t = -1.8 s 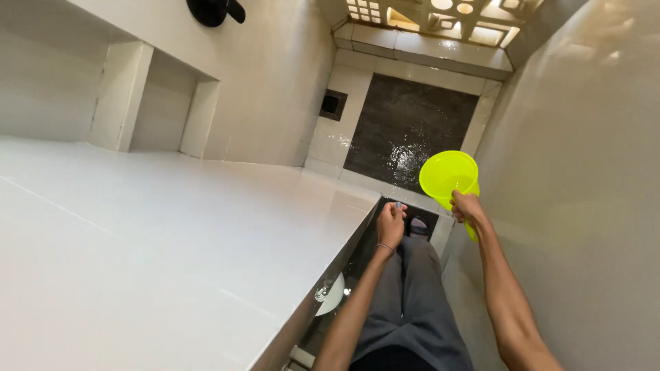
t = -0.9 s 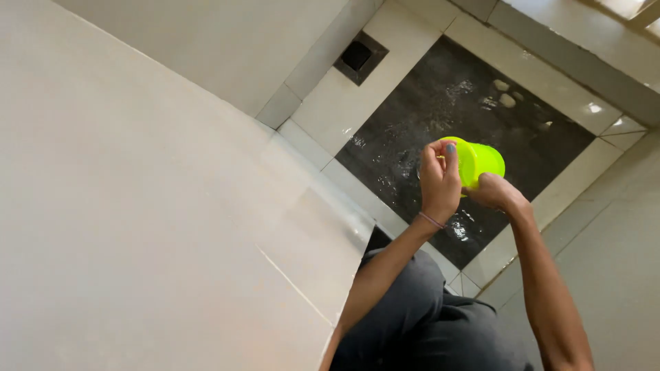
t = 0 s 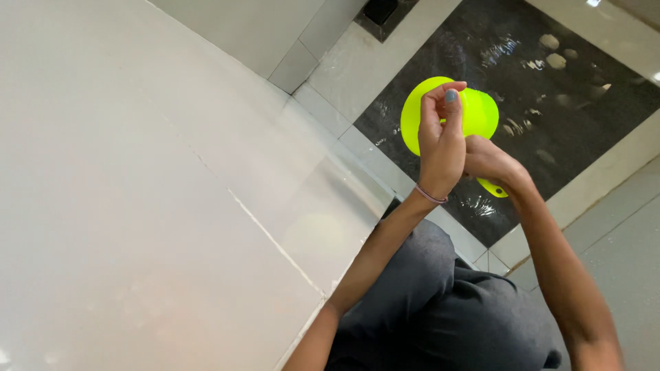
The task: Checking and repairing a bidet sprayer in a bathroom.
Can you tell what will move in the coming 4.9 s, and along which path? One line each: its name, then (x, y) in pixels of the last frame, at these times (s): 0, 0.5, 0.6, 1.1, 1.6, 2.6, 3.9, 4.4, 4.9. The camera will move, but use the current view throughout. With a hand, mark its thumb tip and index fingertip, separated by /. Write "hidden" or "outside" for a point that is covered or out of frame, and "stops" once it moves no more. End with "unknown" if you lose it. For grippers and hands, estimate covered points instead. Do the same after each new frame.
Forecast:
neon yellow-green water dipper: (459, 115) (358, 102) (360, 92) (462, 137) (388, 97) outside outside outside (544, 90)
left hand: (451, 95)/(462, 90) (391, 111)/(393, 100) (380, 115)/(381, 103) (433, 98)/(438, 86) (437, 93)/(443, 86) (505, 67)/(517, 60) (471, 53)/(478, 48) (501, 47)/(510, 43) (429, 52)/(431, 44)
right hand: (449, 160)/(452, 161) (396, 140)/(396, 139) (390, 135)/(392, 134) (432, 167)/(435, 158) (408, 122)/(402, 113) outside outside (612, 112)/(615, 102) (549, 123)/(546, 112)

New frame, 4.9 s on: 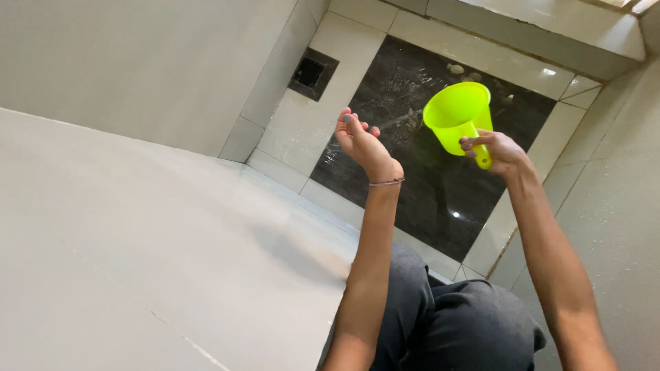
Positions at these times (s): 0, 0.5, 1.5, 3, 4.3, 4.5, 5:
neon yellow-green water dipper: (458, 116) (511, 147) (504, 122) (505, 96) (543, 165) (600, 202) hidden
left hand: (353, 115)/(353, 107) (380, 110)/(384, 104) (379, 110)/(383, 104) (378, 117)/(377, 109) outside/(478, 352) outside unknown
right hand: (471, 141)/(466, 133) (481, 170)/(476, 159) (477, 138)/(477, 133) (469, 138)/(479, 120) (511, 199)/(506, 186) (564, 259)/(543, 223) unknown

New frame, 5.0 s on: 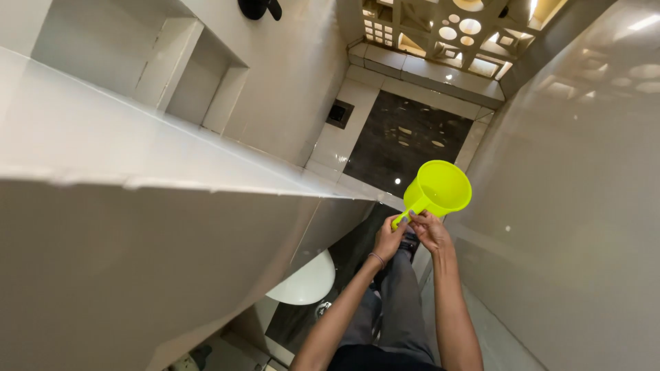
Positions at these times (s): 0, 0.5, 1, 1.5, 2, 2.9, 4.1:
neon yellow-green water dipper: (438, 190) (448, 234) (370, 299) (262, 303) (186, 347) outside outside
left hand: (406, 220)/(399, 216) (400, 279)/(400, 271) (294, 340)/(304, 333) outside outside outside outside
right hand: (413, 213)/(413, 205) (431, 271)/(418, 264) (388, 293)/(401, 287) (268, 290)/(276, 284) (164, 342)/(176, 326) outside outside

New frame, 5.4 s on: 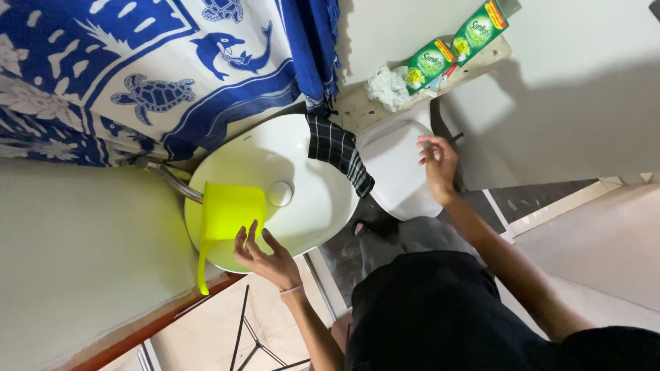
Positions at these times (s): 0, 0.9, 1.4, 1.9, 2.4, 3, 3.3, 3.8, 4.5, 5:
green Sunlight soap pouch: (429, 65) (422, 65) (479, 37) (568, 72) (580, 57) (518, 13) (505, 20) (497, 30) (508, 19) (506, 15)
crumpled green Sunlight soap pouch: (477, 32) (477, 32) (477, 32) (481, 17) (483, 35) (444, 91) (427, 99) (426, 102) stops
left hand: (265, 231)/(253, 222) (389, 174)/(383, 165) (439, 118)/(438, 104) (498, 29)/(519, 13) (479, 17)/(483, 11) (450, 83)/(451, 78) (434, 100)/(436, 95) (431, 104)/(433, 99) stops
right hand: (421, 144)/(420, 140) (434, 63)/(434, 69) (496, 49)/(498, 51) (573, 87)/(575, 87) (579, 75)/(581, 75) (527, 25)/(531, 21) (513, 32)/(520, 27) (502, 49)/(502, 48) (505, 42)/(506, 41) (504, 37)/(504, 39)

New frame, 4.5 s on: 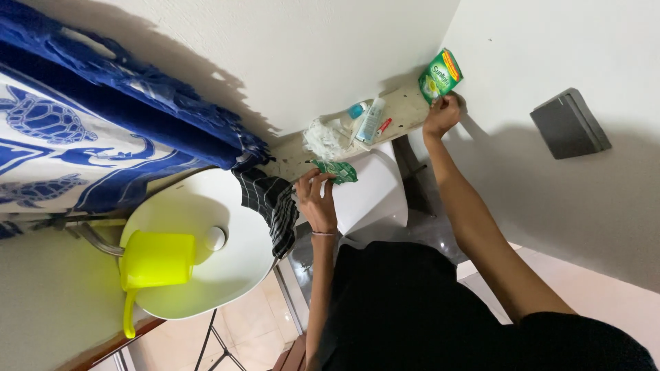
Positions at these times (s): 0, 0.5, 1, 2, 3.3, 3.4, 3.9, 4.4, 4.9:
green Sunlight soap pouch: (440, 76) (439, 72) (439, 73) (444, 66) stops
crumpled green Sunlight soap pouch: (337, 171) (334, 170) (335, 169) (338, 173) (397, 145) (406, 135) (419, 83) (426, 81) (427, 75)
left hand: (332, 180)/(331, 176) (329, 180)/(328, 176) (331, 179)/(330, 174) (334, 181)/(333, 177) (381, 155)/(372, 135) (377, 155)/(361, 133) (373, 161)/(363, 143) (411, 118)/(407, 105) (415, 90)/(411, 79)
right hand: (440, 97)/(440, 97) (438, 93)/(438, 95) (434, 109)/(439, 105) (425, 83)/(426, 62) (402, 151)/(403, 145) (413, 141)/(416, 136) (424, 90)/(429, 85) (439, 100)/(448, 85) (447, 105)/(456, 86)

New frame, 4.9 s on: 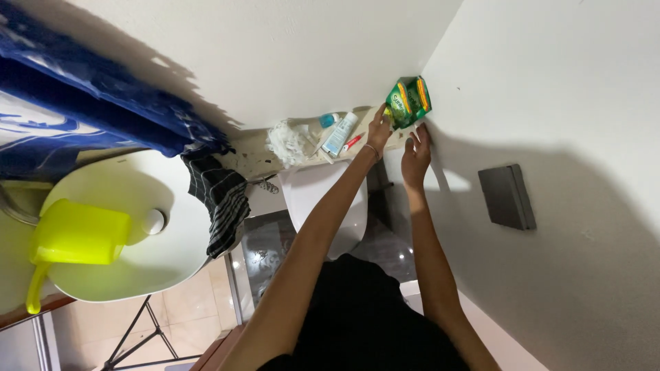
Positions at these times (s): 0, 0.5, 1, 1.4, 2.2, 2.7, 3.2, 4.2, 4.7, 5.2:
white and pale blue tube: (339, 134) (339, 134) (339, 134) (339, 134) (339, 134) (339, 134) (334, 137) (367, 103) stops
small red stick-shaped item: (354, 141) (354, 141) (354, 141) (354, 141) (355, 141) (358, 144) (315, 176) (305, 180) (309, 180) (312, 180)
left hand: (386, 116)/(386, 104) (389, 117)/(388, 106) (392, 116)/(392, 105) (391, 117)/(387, 107) (350, 156)/(349, 141) (348, 151)/(347, 151) (313, 186)/(310, 187) (303, 191)/(299, 191) (306, 192)/(303, 191) (308, 191)/(304, 190)
right hand: (410, 140)/(422, 124) (405, 139)/(417, 120) (404, 142)/(416, 122) (402, 141)/(415, 123) (378, 173)/(387, 162) (371, 178)/(380, 166) (341, 144)/(329, 129) (371, 110)/(371, 99) (378, 108)/(378, 94) (376, 98)/(373, 93)

